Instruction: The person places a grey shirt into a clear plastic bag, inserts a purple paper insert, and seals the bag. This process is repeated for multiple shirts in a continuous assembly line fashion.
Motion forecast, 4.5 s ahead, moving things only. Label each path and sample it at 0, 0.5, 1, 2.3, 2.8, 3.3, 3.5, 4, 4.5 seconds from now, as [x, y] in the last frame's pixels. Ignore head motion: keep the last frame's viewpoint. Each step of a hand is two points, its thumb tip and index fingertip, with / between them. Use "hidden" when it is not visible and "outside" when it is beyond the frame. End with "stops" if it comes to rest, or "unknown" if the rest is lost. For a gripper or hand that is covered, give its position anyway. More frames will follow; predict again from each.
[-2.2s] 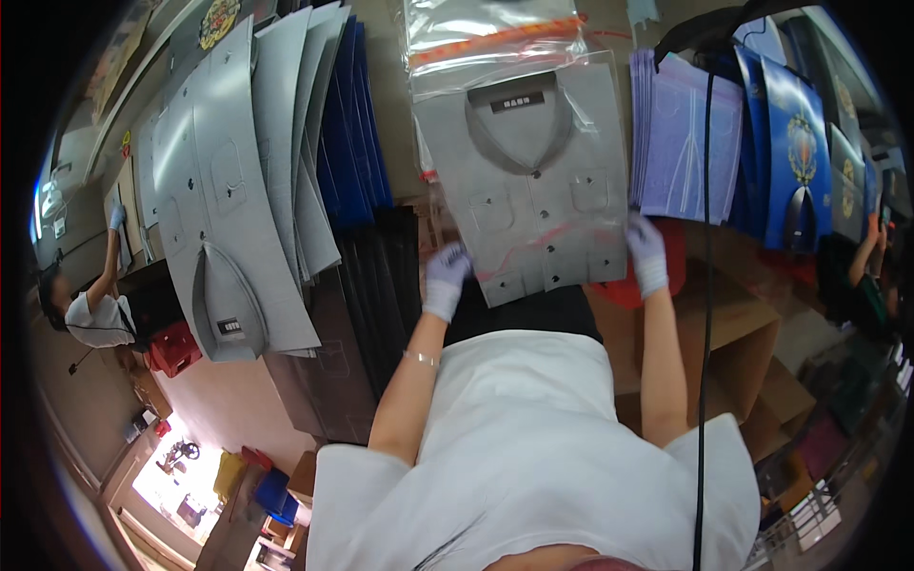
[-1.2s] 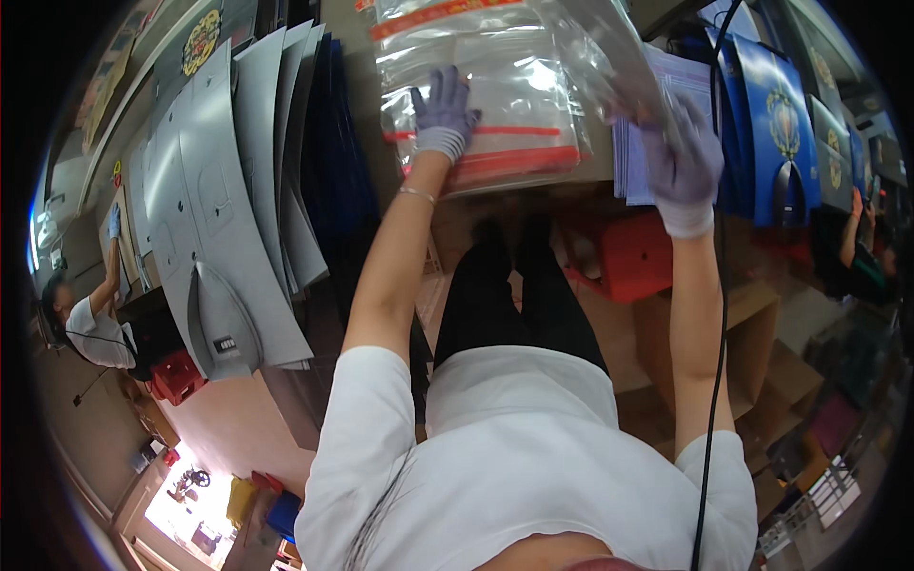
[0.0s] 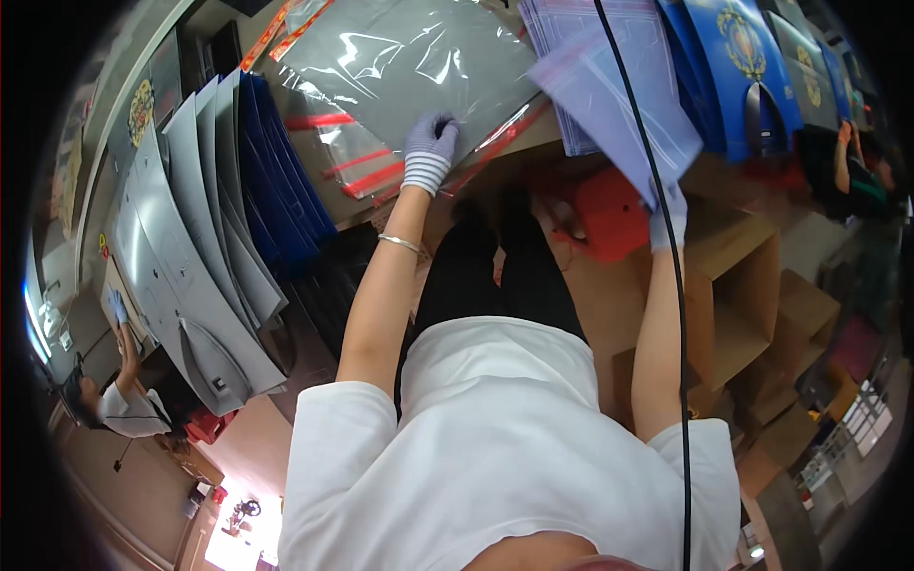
grey paper shirt: [414, 64] [403, 66] [402, 96] [408, 107] [394, 103] [376, 97] [546, 263] [635, 201] [629, 186]
clear plastic bag: [414, 64] [390, 74] [380, 112] [391, 114] [384, 107] [376, 97] [530, 263] [635, 201] [629, 186]
purple paper trousers insert: [617, 111] [516, 226] [406, 82] [404, 111] [394, 100] [386, 145] hidden hidden hidden
grey paper shirt: [179, 278] [179, 278] [179, 278] [179, 278] [179, 278] [179, 278] [179, 278] [179, 278] [167, 215]
left hand: [452, 123]/[451, 120] [449, 131]/[446, 126] [419, 172]/[422, 166] [384, 217]/[407, 207] [336, 207]/[352, 181] [333, 208]/[354, 187] [338, 201]/[358, 184] [367, 234]/[378, 202] [202, 237]/[177, 222]
right hand: [653, 180]/[652, 178] [528, 299]/[521, 302] [448, 179]/[445, 174] [564, 270]/[553, 260] [505, 69]/[502, 66] [498, 180]/[480, 147] [657, 278]/[639, 262] [606, 222]/[612, 211] [493, 183]/[485, 193]

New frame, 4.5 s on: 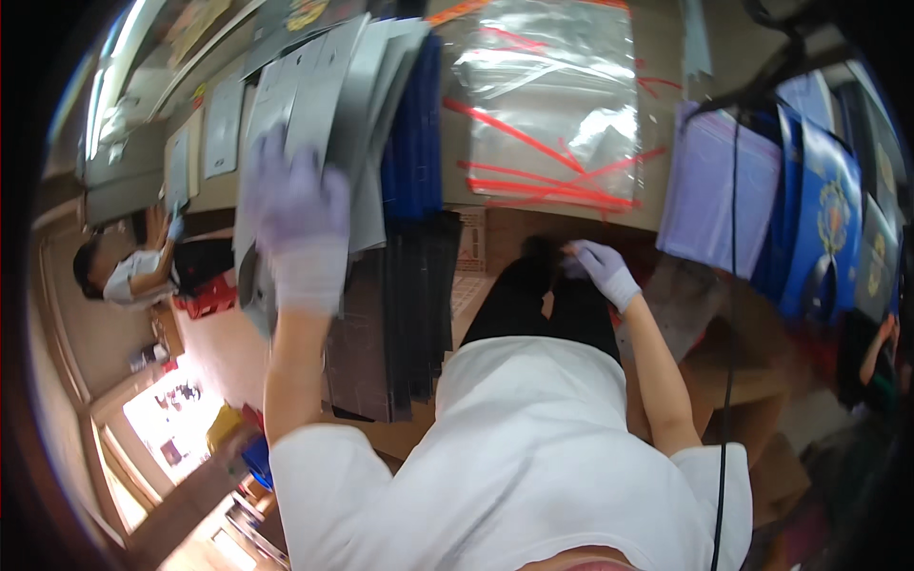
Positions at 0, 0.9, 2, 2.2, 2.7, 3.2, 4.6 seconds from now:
grey paper shirt: [293, 128] [683, 309] [672, 294] [700, 310] [704, 308] [683, 298] [628, 254]
left hand: [326, 171]/[309, 144] [577, 155]/[560, 143] [548, 152]/[550, 157] [501, 304]/[502, 269] [554, 249]/[532, 235] [560, 172]/[559, 165] [501, 181]/[492, 178]
right hand: [579, 247]/[567, 251] [696, 392]/[703, 379] [664, 391]/[675, 384] [677, 402]/[684, 395] [685, 395]/[692, 387] [671, 393]/[679, 385] [671, 339]/[679, 322]

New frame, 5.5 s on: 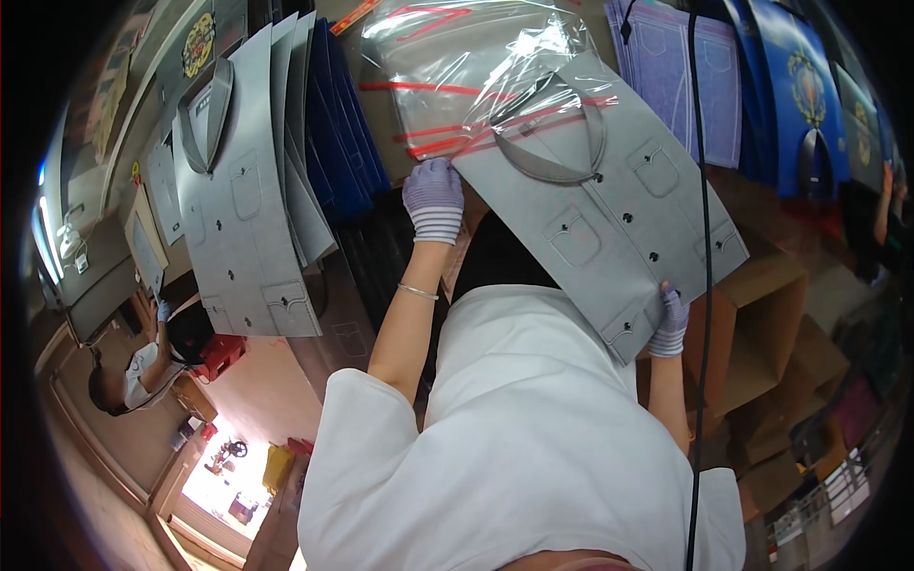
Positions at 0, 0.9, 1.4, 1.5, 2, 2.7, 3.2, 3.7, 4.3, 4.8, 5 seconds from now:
grey paper shirt: [607, 200] [609, 179] [563, 170] [564, 169] [547, 171] [535, 162] [538, 142] [543, 163] [533, 151] [465, 120] [506, 110]
clear plastic bag: [486, 71] [478, 70] [483, 54] [486, 53] [504, 51] [503, 83] [518, 74] [511, 97] [528, 137] [465, 120] [501, 107]
left hand: [452, 167]/[446, 167] [475, 182]/[473, 177] [457, 121]/[459, 120] [446, 125]/[449, 124] [449, 108]/[448, 109] [458, 170]/[459, 169] [431, 168]/[427, 164] [460, 138]/[456, 134] [502, 264]/[504, 254] [465, 193]/[482, 174] [436, 160]/[455, 152]
right hand: [665, 284]/[669, 265] [658, 266]/[660, 257] [652, 199]/[656, 199] [629, 108]/[634, 100] [617, 58]/[614, 53] [615, 96]/[617, 89] [641, 120]/[642, 105] [602, 75]/[615, 62] [638, 226]/[641, 214] [524, 260]/[500, 237] [536, 220]/[532, 201]

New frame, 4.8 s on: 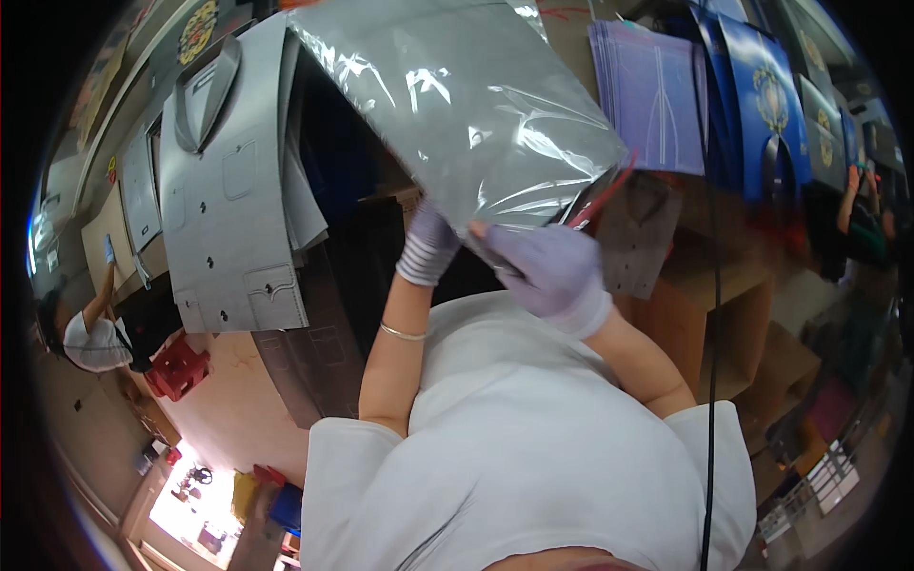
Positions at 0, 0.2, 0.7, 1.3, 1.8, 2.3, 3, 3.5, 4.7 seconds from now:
grey paper shirt: [464, 114] [491, 117] [504, 101] [492, 87] [494, 81] [495, 76] [467, 90] [469, 109] [485, 110]
clear plastic bag: [464, 114] [487, 114] [504, 101] [493, 87] [494, 82] [497, 76] [470, 90] [472, 108] [499, 105]
purple paper trousers insert: [657, 100] [657, 100] [670, 150] [590, 239] [589, 215] [596, 219] [592, 189] [616, 257] [479, 98]
left hand: [452, 192]/[468, 175] [420, 164]/[437, 158] [472, 164]/[468, 139] [515, 143]/[508, 133] [528, 127]/[518, 117] [530, 136]/[522, 127] [524, 136]/[521, 127] [498, 158]/[498, 152] [552, 176]/[552, 165]
right hand: [517, 249]/[496, 224] [516, 224]/[512, 206] [674, 220]/[665, 221] [570, 320]/[557, 322] [585, 301]/[579, 300] [591, 308]/[593, 291] [611, 258]/[613, 237] [683, 272]/[665, 238] [535, 149]/[524, 140]

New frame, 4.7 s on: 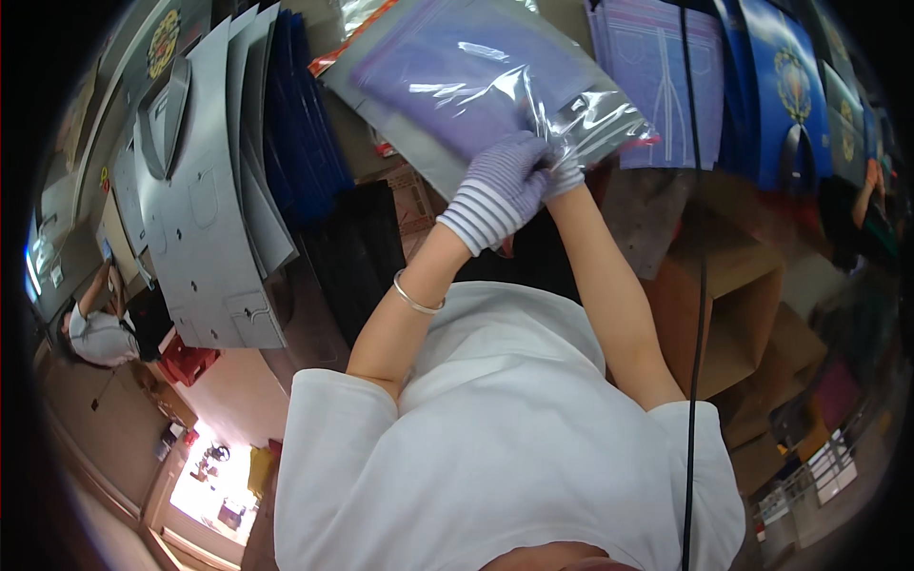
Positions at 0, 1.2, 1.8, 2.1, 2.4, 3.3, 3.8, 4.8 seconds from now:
grey paper shirt: [471, 93] [480, 103] [459, 107] [440, 91] [434, 73] [632, 222] [650, 226] hidden
clear plastic bag: [478, 93] [426, 156] [412, 137] [412, 104] [411, 71] [634, 221] [662, 227] [662, 227]
purple paper trousers insert: [464, 79] [477, 81] [456, 79] [442, 71] [437, 52] [547, 132] [647, 238] [647, 238]
grey paper shirt: [197, 200] [197, 200] [197, 200] [197, 200] [197, 200] [197, 200] [172, 185] [656, 98]
left hand: [542, 169]/[543, 157] [428, 213]/[445, 210] [436, 212]/[452, 208] [368, 180]/[398, 153] [361, 170]/[383, 150] [472, 236]/[482, 214] [190, 216]/[182, 217] [629, 103]/[632, 66]
right hand: [528, 134]/[516, 123] [452, 219]/[449, 208] [681, 258]/[676, 236] [502, 171]/[491, 168] [540, 52]/[540, 44] [632, 210]/[631, 208] [517, 221]/[500, 212] [653, 196]/[658, 188]

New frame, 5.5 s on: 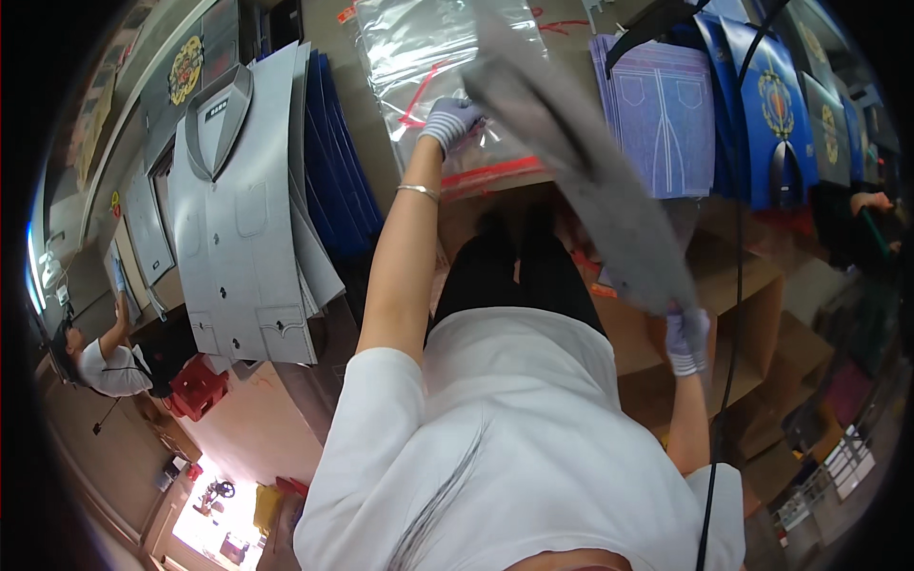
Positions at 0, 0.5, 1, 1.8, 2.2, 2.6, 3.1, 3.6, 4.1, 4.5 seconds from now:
grey paper shirt: [586, 171] [614, 212] [582, 242] [598, 207] [541, 198] [533, 198] [546, 195] [554, 193] [554, 201] [546, 200]
clear plastic bag: [443, 79] [491, 38] [503, 73] [521, 100] [505, 92] [510, 89] [535, 125] [542, 117] [544, 113] [535, 154]
left hand: [476, 109]/[476, 114] [479, 68]/[471, 64] [520, 130]/[510, 117] [482, 192]/[480, 186] [465, 150]/[449, 154] [447, 147]/[440, 150] [444, 177]/[445, 174] [448, 200]/[449, 193] [470, 177]/[468, 167] [476, 275]/[477, 275]
right hand: [668, 301]/[669, 280] [661, 318]/[665, 304] [656, 299]/[652, 283] [634, 296]/[632, 287] [620, 246]/[620, 247] [604, 111]/[605, 104] [634, 165]/[639, 154] [666, 174]/[674, 156] [631, 151]/[632, 146] [626, 235]/[622, 229]

